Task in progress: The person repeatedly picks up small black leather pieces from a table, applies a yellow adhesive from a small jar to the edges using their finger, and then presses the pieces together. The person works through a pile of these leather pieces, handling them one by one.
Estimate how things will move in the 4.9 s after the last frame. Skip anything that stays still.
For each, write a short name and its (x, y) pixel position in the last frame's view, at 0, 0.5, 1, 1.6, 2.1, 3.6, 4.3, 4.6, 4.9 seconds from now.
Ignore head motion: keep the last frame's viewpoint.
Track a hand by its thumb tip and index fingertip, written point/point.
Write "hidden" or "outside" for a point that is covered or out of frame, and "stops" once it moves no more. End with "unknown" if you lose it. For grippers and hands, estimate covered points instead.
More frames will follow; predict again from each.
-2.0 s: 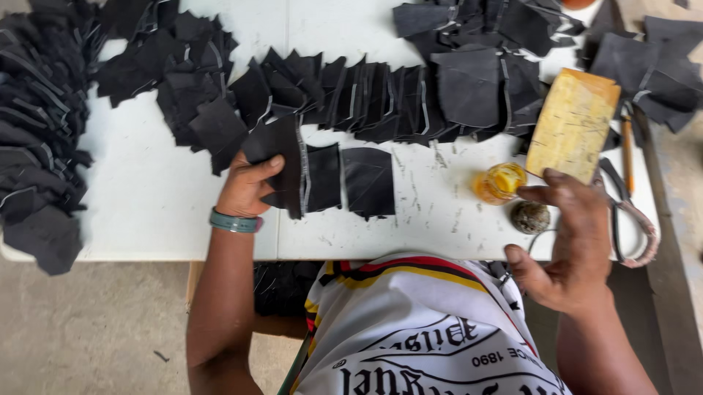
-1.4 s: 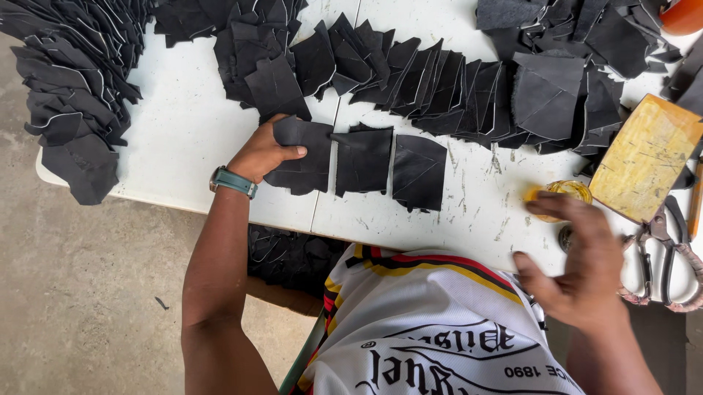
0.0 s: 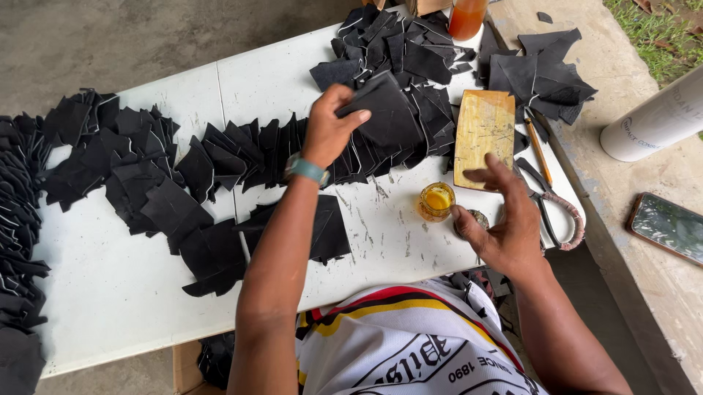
black leather piece: (381, 110) (381, 176) (395, 190) (364, 187) (389, 210) (385, 203) (376, 195) (379, 195) (383, 195)
left hand: (369, 113)/(357, 102) (386, 183)/(385, 166) (372, 189)/(381, 184) (366, 193)/(337, 136) (386, 214)/(386, 173) (378, 209)/(376, 172) (376, 217)/(370, 180) (379, 217)/(374, 179) (381, 216)/(376, 179)
right hand: (453, 211)/(493, 153) (413, 207)/(440, 142) (423, 228)/(427, 200) (463, 237)/(455, 200) (450, 221)/(426, 177) (419, 252)/(404, 216) (433, 228)/(433, 199) (450, 246)/(436, 207) (434, 258)/(416, 211)

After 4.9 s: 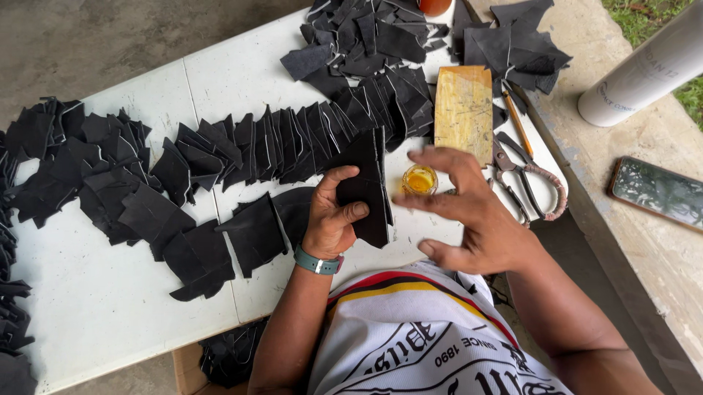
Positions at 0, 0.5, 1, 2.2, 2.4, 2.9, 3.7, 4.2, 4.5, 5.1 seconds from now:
black leather piece: (365, 188) (357, 182) (356, 183) (351, 202) (361, 205) (353, 205) (366, 211) (359, 203) (353, 199) (356, 195)
left hand: (365, 209)/(356, 171) (359, 205)/(347, 169) (357, 206)/(348, 170) (350, 219)/(346, 186) (356, 219)/(348, 183) (353, 215)/(346, 178) (362, 221)/(360, 183) (357, 211)/(352, 176) (353, 209)/(344, 177) (352, 203)/(341, 174)
right hand: (422, 250)/(399, 202) (410, 291)/(389, 259) (400, 272)/(386, 222) (421, 211)/(422, 177) (412, 213)/(416, 187) (442, 223)/(421, 181) (422, 200)/(401, 156) (408, 246)/(384, 225) (412, 263)/(385, 235) (400, 246)/(369, 209)

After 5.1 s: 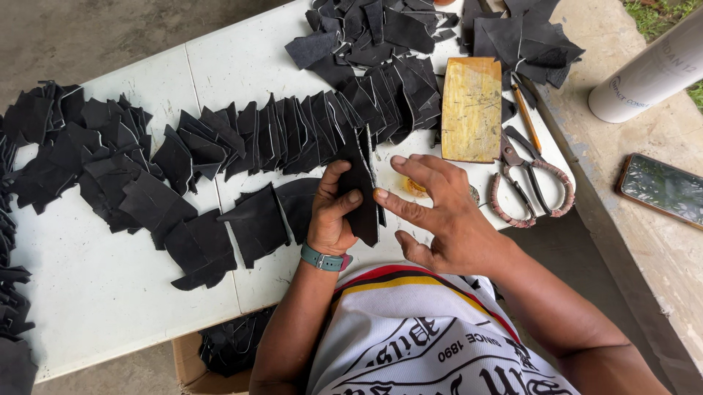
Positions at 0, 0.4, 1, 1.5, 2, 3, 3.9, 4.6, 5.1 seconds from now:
black leather piece: (361, 187) (353, 180) (359, 188) (366, 204) (371, 209) (368, 199) (359, 191) (229, 214) (149, 278)
left hand: (357, 194)/(347, 165) (350, 189)/(339, 160) (357, 198)/(348, 167) (359, 218)/(360, 178) (365, 223)/(367, 182) (365, 211)/(362, 173) (357, 204)/(351, 167) (216, 222)/(200, 195) (129, 282)/(109, 264)
right hand: (405, 238)/(377, 199) (406, 249)/(386, 231) (404, 242)/(380, 213) (411, 213)/(392, 180) (420, 217)/(396, 181) (414, 235)/(392, 205) (404, 237)/(384, 195) (408, 203)/(416, 139) (292, 292)/(251, 242)

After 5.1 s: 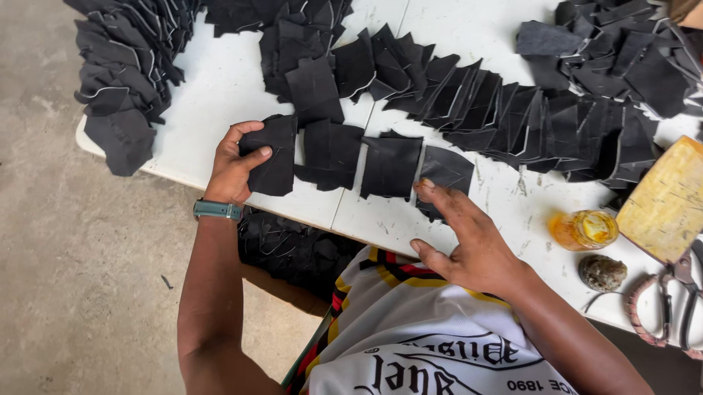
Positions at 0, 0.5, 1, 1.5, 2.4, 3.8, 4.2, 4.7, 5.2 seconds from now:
black leather piece: (270, 156) (267, 153) (264, 153) (255, 158) stops
black leather piece: (353, 66) (353, 66) (353, 66) (353, 66) (340, 23) (561, 243) (554, 202) (526, 202) (516, 205)
left hand: (270, 149)/(265, 125) (279, 142)/(263, 111) (258, 146)/(241, 127) (339, 114)/(329, 77) (332, 45)/(327, 46) (526, 244)/(534, 240) (552, 209)/(552, 184) (526, 177)/(528, 161) (522, 178)/(515, 175)
right hand: (418, 246)/(423, 183) (429, 243)/(442, 182) (460, 242)/(483, 180) (468, 242)/(494, 179) (496, 230)/(542, 171) (568, 251)/(648, 187) (619, 248)/outside (559, 224)/(612, 174) (547, 225)/(590, 177)

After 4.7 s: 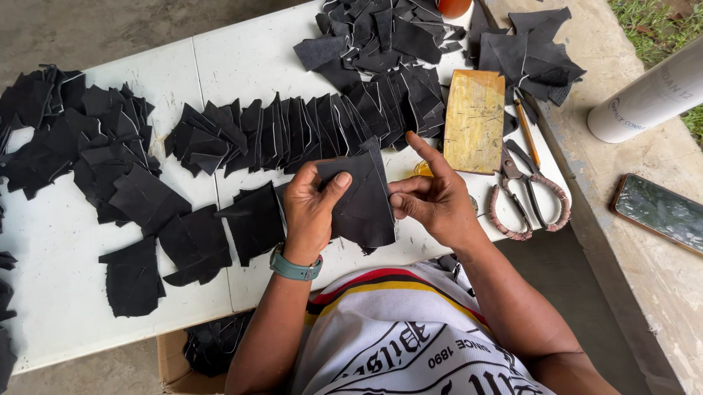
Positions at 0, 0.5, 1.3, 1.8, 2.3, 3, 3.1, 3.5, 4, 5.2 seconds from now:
black leather piece: (360, 197) (358, 203) (365, 185) (363, 184) (372, 196) (368, 205) (366, 207) (349, 216) (355, 223) (368, 235)
left hand: (347, 178)/(344, 163) (349, 178)/(344, 178) (367, 207)/(367, 185) (364, 205)/(361, 186) (351, 204)/(352, 191) (367, 204)/(374, 193) (366, 204)/(372, 194) (342, 206)/(346, 197) (350, 209)/(360, 193) (363, 217)/(374, 198)
right hand: (397, 200)/(412, 138) (393, 203)/(402, 147) (396, 195)/(412, 139) (391, 197)/(406, 144) (391, 189)/(413, 131) (380, 204)/(390, 148) (388, 203)/(397, 146) (417, 208)/(428, 175) (448, 220)/(451, 194) (409, 226)/(400, 168)

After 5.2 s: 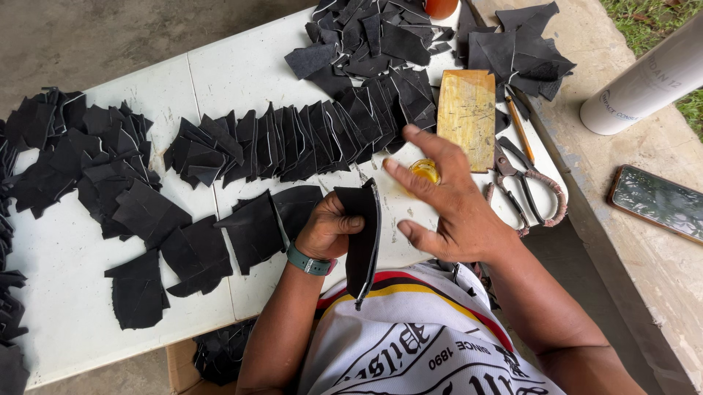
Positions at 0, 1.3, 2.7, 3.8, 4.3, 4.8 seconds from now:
black leather piece: (361, 238) (361, 233) (356, 184) (340, 187) (336, 183) (342, 184)
left hand: (358, 220)/(368, 200) (358, 215)/(364, 197) (343, 227)/(348, 171) (346, 206)/(346, 190) (342, 205)/(345, 197) (347, 204)/(352, 188)
right hand: (400, 227)/(388, 170) (394, 249)/(376, 201) (394, 211)/(418, 151) (417, 207)/(419, 178) (422, 212)/(420, 183) (437, 222)/(433, 193)

